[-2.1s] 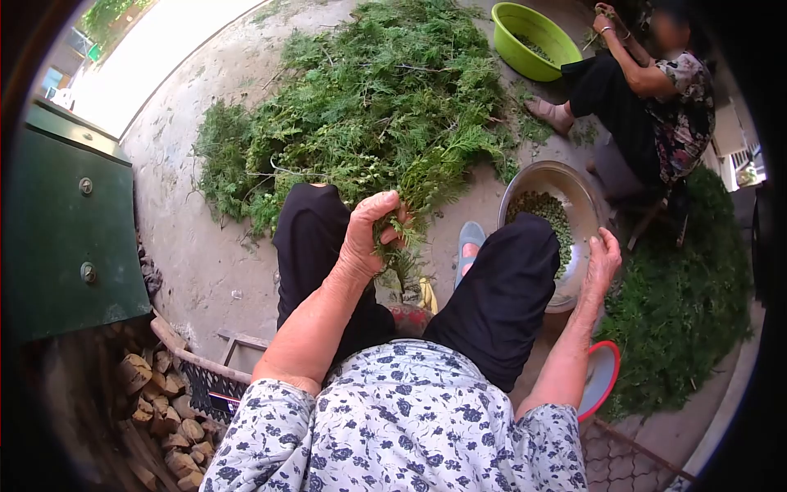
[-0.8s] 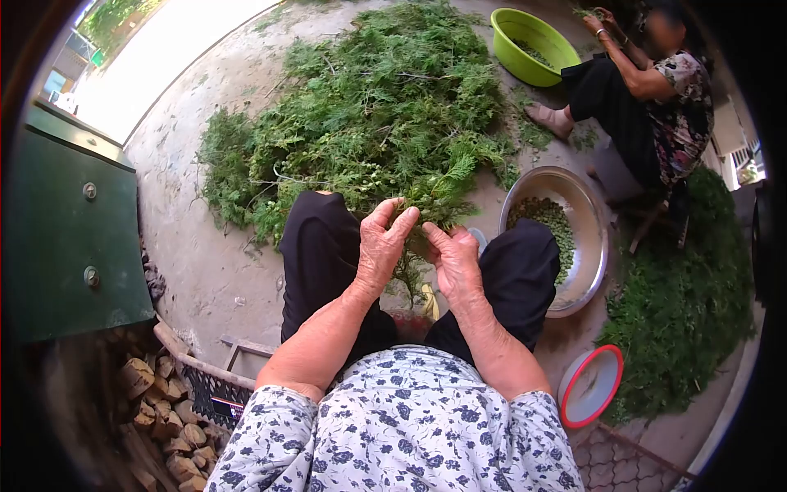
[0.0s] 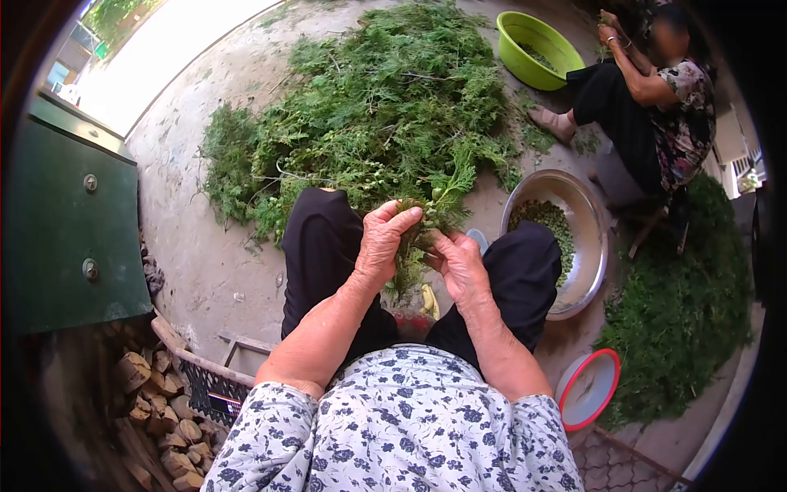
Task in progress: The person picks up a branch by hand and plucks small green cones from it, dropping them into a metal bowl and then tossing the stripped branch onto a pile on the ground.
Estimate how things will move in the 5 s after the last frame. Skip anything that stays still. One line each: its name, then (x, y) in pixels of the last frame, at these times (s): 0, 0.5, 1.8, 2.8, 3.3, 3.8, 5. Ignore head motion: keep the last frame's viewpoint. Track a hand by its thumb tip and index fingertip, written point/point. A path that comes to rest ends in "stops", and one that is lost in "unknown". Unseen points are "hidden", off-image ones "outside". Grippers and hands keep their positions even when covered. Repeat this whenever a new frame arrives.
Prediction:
left hand: (420, 211)/(421, 206) (421, 213)/(422, 209) (427, 226)/(426, 216) (439, 229)/(437, 218) (429, 217)/(431, 217) (416, 206)/(420, 207) (425, 221)/(421, 208)
right hand: (437, 229)/(432, 223) (432, 224)/(440, 208) (445, 206)/(438, 208) (448, 212)/(450, 194) (483, 174)/(474, 180) (443, 216)/(439, 211) (442, 221)/(442, 216)

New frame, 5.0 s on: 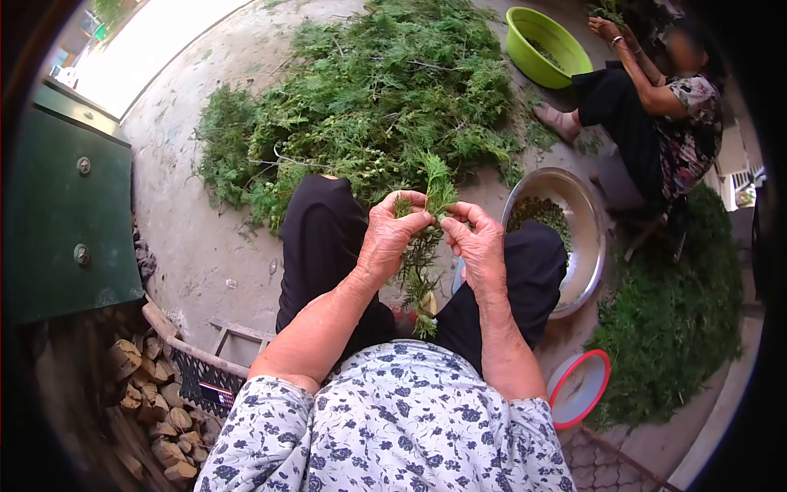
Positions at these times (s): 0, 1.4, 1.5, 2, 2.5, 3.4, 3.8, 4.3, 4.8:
green cypress branch: (424, 234) (413, 228) (414, 230) (415, 232) (435, 215) (421, 229) stops
left hand: (430, 216)/(427, 202) (412, 205)/(405, 189) (411, 204)/(405, 190) (418, 202)/(414, 195) (438, 229)/(434, 212) (417, 194)/(420, 192) (430, 216)/(433, 207) (423, 206)/(428, 203) (421, 206)/(426, 205)
right hand: (449, 217)/(448, 211) (582, 225)/(586, 215) (597, 236)/(601, 226) (425, 226)/(432, 214) (442, 213)/(449, 212) (494, 216)/(495, 206) (444, 220)/(438, 202) (478, 193)/(476, 184) (442, 213)/(445, 213)

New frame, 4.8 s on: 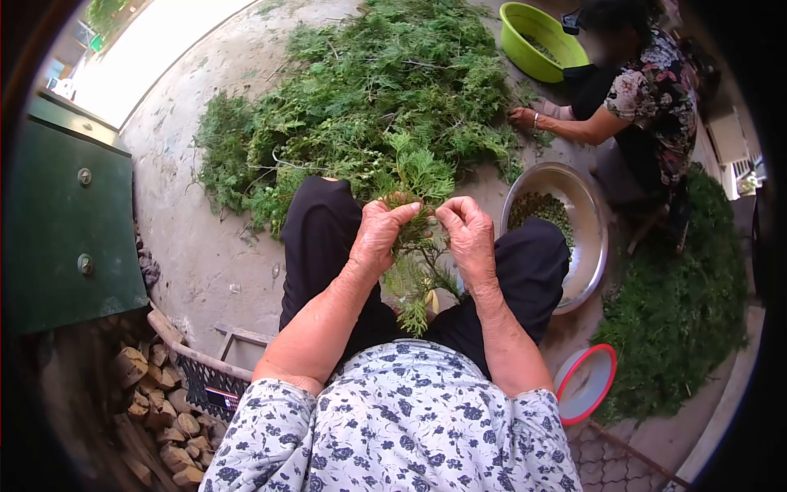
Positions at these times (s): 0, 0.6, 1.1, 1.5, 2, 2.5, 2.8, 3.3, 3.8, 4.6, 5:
left hand: (417, 205)/(422, 203) (415, 203)/(420, 204) (410, 205)/(416, 202) (419, 206)/(420, 203) (425, 212)/(428, 204) (437, 218)/(441, 216) (428, 213)/(430, 211) (429, 210)/(434, 209) (431, 212)/(435, 211) (438, 229)/(439, 223) (429, 221)/(428, 223)
right hand: (439, 210)/(442, 210) (434, 217)/(436, 211) (565, 215)/(566, 206) (574, 217)/(577, 208) (490, 212)/(488, 196) (466, 208)/(469, 197) (481, 199)/(480, 193) (441, 222)/(437, 223) (483, 208)/(481, 201) (464, 208)/(469, 206) (482, 207)/(482, 200)

